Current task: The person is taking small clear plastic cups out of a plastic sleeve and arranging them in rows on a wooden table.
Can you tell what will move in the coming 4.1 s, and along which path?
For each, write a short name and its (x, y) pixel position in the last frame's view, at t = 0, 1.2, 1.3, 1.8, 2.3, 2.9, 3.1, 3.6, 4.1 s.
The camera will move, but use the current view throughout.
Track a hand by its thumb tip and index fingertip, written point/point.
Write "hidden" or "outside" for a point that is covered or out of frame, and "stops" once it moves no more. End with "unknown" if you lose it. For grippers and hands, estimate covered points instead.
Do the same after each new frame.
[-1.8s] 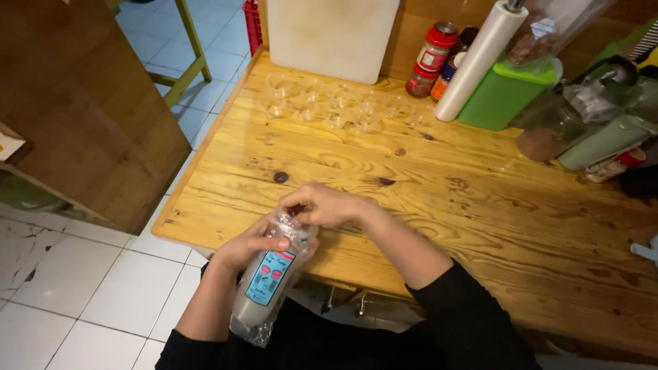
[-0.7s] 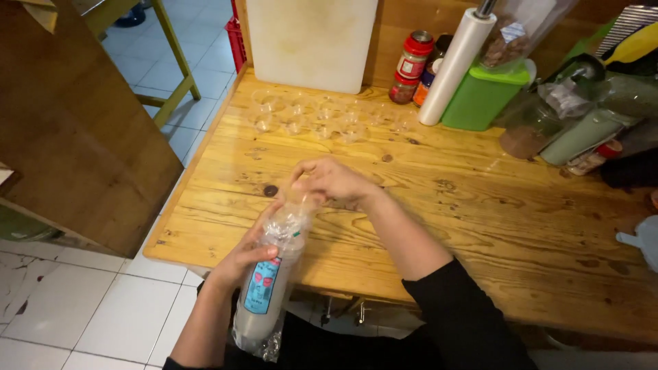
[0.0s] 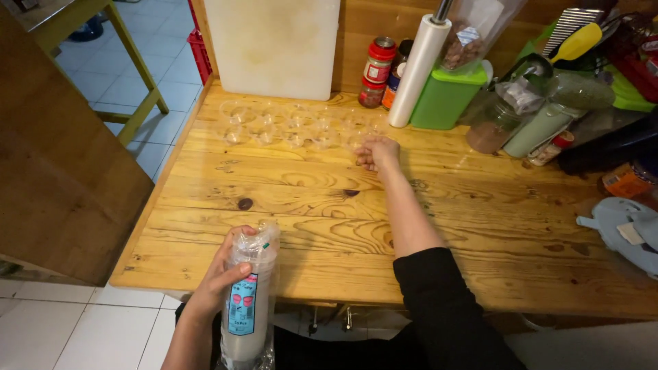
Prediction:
plastic sleeve of cups with blue label: (249, 298) (248, 313) (249, 311) (244, 313) (246, 311) (249, 298) stops
small clear plastic cup: hidden hidden hidden (271, 265) (295, 220) (381, 144) (382, 139) hidden hidden
left hand: (250, 269)/(255, 236) (265, 282)/(273, 231) (261, 279)/(273, 241) (259, 287)/(275, 271) (249, 289)/(277, 261) (241, 272)/(269, 242) (246, 272)/(273, 247) stops
right hand: (366, 144)/(364, 141) (262, 255)/(242, 254) (261, 254)/(249, 258) (272, 263)/(274, 255) (291, 207)/(282, 199) (391, 148)/(389, 142) (395, 138)/(404, 125) (356, 148)/(348, 143) (352, 150)/(349, 149)

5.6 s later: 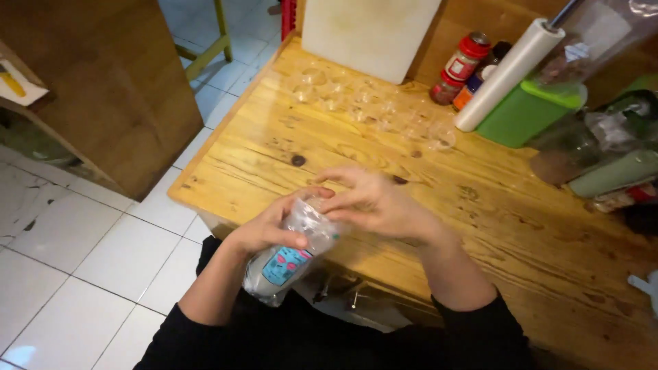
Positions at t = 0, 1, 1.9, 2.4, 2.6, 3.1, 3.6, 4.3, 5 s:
plastic sleeve of cups with blue label: (288, 257) (246, 259) (248, 256) (247, 251) (247, 250) (250, 254) (252, 259) (240, 264) (248, 258)
small clear plastic cup: hidden hidden hidden hidden hidden hidden (282, 211) (322, 151) (291, 118)
left hand: (306, 248)/(331, 197) (270, 248)/(296, 212) (272, 224)/(281, 209) (268, 217)/(280, 191) (267, 217)/(280, 192) (273, 217)/(285, 202) (271, 213)/(284, 205) (228, 210)/(261, 204) (237, 208)/(263, 200)
right hand: (331, 214)/(321, 211) (291, 191)/(295, 191) (270, 195)/(285, 194) (275, 198)/(281, 201) (280, 197)/(287, 202) (282, 202)/(288, 205) (280, 204)/(285, 203) (322, 140)/(331, 136) (296, 118)/(301, 113)

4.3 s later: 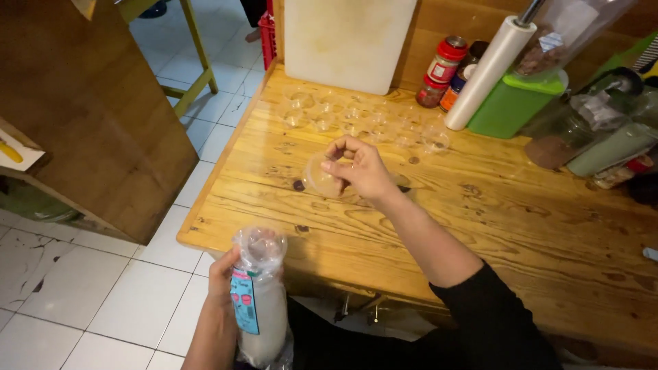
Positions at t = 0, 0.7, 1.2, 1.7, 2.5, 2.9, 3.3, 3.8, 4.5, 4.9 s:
plastic sleeve of cups with blue label: (260, 300) (267, 293) (268, 292) (273, 294) (270, 293) (271, 292) (280, 286) (302, 287) stops
small clear plastic cup: (324, 176) (287, 144) stops
small clear plastic cup: hidden hidden hidden (271, 238) (323, 146) stops
left hand: (240, 248)/(271, 235) (249, 245)/(273, 232) (251, 246)/(277, 233) (257, 240)/(276, 226) (254, 244)/(282, 229) (254, 244)/(282, 228) (268, 232)/(288, 209) (302, 228)/(324, 215) (327, 247)/(322, 222) (314, 264)/(323, 234)
right hand: (322, 165)/(330, 159) (291, 143)/(295, 138) (289, 143)/(296, 134) (267, 233)/(260, 225) (328, 143)/(331, 138) (323, 141)/(326, 137) (291, 230)/(291, 225) (300, 246)/(305, 244) (317, 228)/(312, 228) (308, 233)/(304, 231)

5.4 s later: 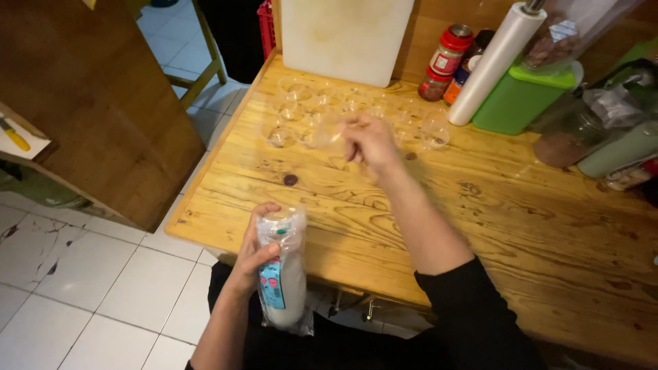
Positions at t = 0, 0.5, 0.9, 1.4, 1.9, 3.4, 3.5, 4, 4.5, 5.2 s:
plastic sleeve of cups with blue label: (282, 273) (284, 272) (283, 274) (285, 275) (289, 282) (305, 270) (305, 270) (301, 277) (298, 287) (301, 284)
small clear plastic cup: (329, 134) (348, 147) (341, 144) stops
small clear plastic cup: hidden hidden hidden hidden (307, 235) (378, 147) stops
left hand: (277, 245)/(276, 208) (280, 243)/(286, 215) (279, 243)/(286, 214) (293, 249)/(290, 200) (305, 258)/(302, 197) (306, 244)/(323, 207) (306, 244)/(323, 207) (308, 241)/(320, 200) (318, 251)/(329, 213) (328, 234)/(329, 241)
right hand: (344, 135)/(340, 123) (356, 147)/(354, 146) (352, 148)/(350, 142) (314, 193)/(310, 183) (295, 233)/(295, 227) (386, 150)/(390, 146) (385, 153)/(389, 146) (343, 193)/(344, 187) (318, 234)/(319, 235) (329, 224)/(336, 228)

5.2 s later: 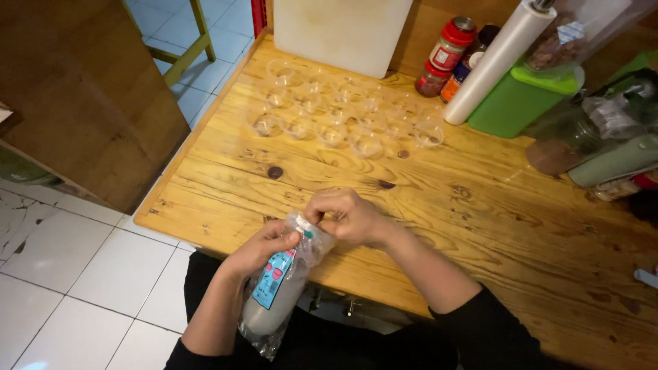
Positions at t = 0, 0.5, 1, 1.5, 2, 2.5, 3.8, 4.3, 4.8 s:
plastic sleeve of cups with blue label: (278, 285) (282, 279) (286, 273) (288, 271) (284, 272) (280, 274) (279, 273) (280, 273) (276, 285)
small clear plastic cup: (311, 231) (319, 225) (406, 157) (399, 151) hidden hidden (396, 148) stops
left hand: (310, 234)/(310, 240) (299, 250)/(316, 253) (298, 248)/(324, 227) (300, 248)/(324, 229) (297, 248)/(322, 227) (296, 247)/(323, 227) (291, 247)/(319, 229) (293, 244)/(317, 233) (299, 255)/(318, 217)
right hand: (310, 223)/(318, 228) (312, 213)/(309, 208) (412, 155)/(418, 148) (407, 152)/(409, 146) (368, 163)/(375, 137) (355, 156)/(364, 128) (386, 155)/(407, 124) (389, 168)/(407, 140) (309, 236)/(297, 218)

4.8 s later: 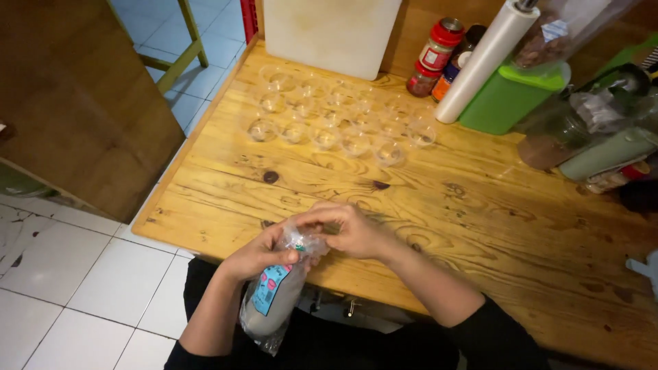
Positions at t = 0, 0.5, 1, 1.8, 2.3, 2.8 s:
plastic sleeve of cups with blue label: (276, 289) (280, 282) (288, 274) (282, 243) (299, 212) (301, 210)
small clear plastic cup: (305, 242) (335, 201) (427, 162) stops
left hand: (298, 258)/(316, 220) (295, 267)/(320, 218) (300, 257)/(321, 218) (273, 212)/(274, 173) (326, 243)/(287, 179) (317, 254)/(280, 199)
right hand: (307, 239)/(295, 222) (347, 190)/(352, 190) (434, 166)/(434, 162) (363, 235)/(352, 212) (308, 262)/(304, 216) (319, 254)/(316, 206)

